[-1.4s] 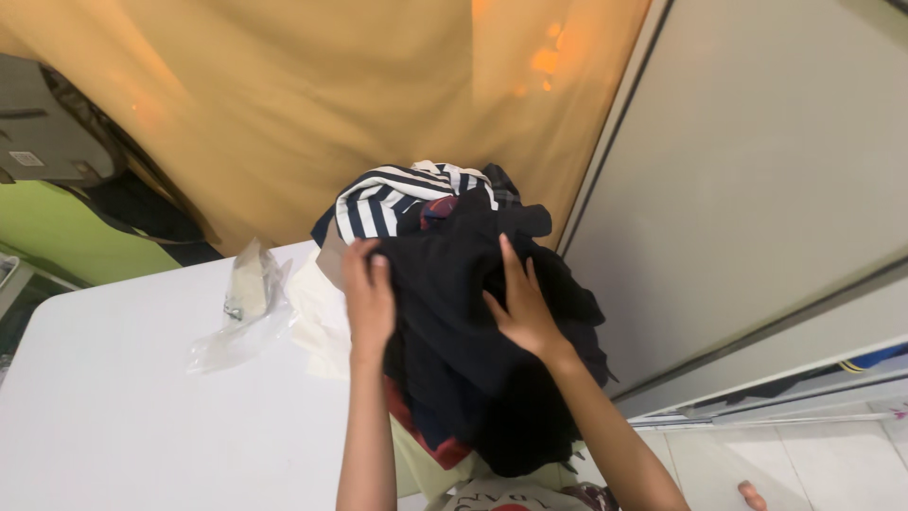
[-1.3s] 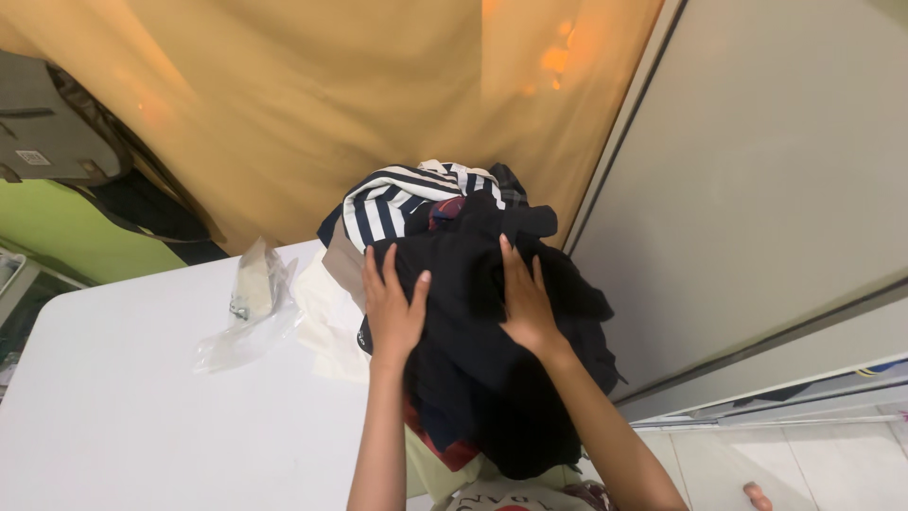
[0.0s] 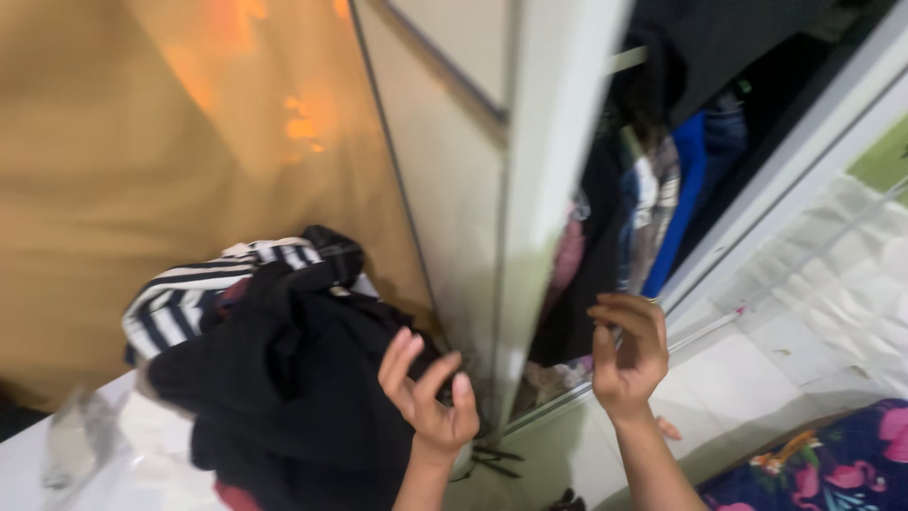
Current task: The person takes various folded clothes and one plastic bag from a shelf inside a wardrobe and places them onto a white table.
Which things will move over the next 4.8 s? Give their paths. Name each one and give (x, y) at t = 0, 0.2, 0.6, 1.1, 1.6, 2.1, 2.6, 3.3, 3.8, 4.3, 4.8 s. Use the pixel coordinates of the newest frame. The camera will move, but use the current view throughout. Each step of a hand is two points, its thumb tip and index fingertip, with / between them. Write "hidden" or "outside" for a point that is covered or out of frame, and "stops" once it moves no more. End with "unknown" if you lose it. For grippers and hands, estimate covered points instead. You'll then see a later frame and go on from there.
dark grey T-shirt with white lettering: (724, 43) (724, 43) (724, 43) (724, 43) outside (758, 25) (726, 106) (572, 423) (472, 445) (363, 487) outside
left hand: (460, 375)/(452, 357) (563, 387)/(564, 376) (648, 267)/(655, 246) (707, 133)/(711, 88) (711, 54)/(716, 28) (715, 137)/(717, 120) (696, 228)/(697, 216) (512, 378)/(514, 368) (405, 404)/(407, 393) (297, 440)/(304, 427) (121, 498)/(136, 480)
right hand: (600, 324)/(602, 311) (677, 289)/(679, 277) (715, 224)/(720, 208) (762, 123)/(774, 94) (784, 7)/(786, 0) (797, 73)/(793, 78) (777, 189)/(773, 188) (616, 338)/(613, 335) (531, 368)/(526, 364) (418, 407)/(422, 394) (227, 452)/(225, 451)

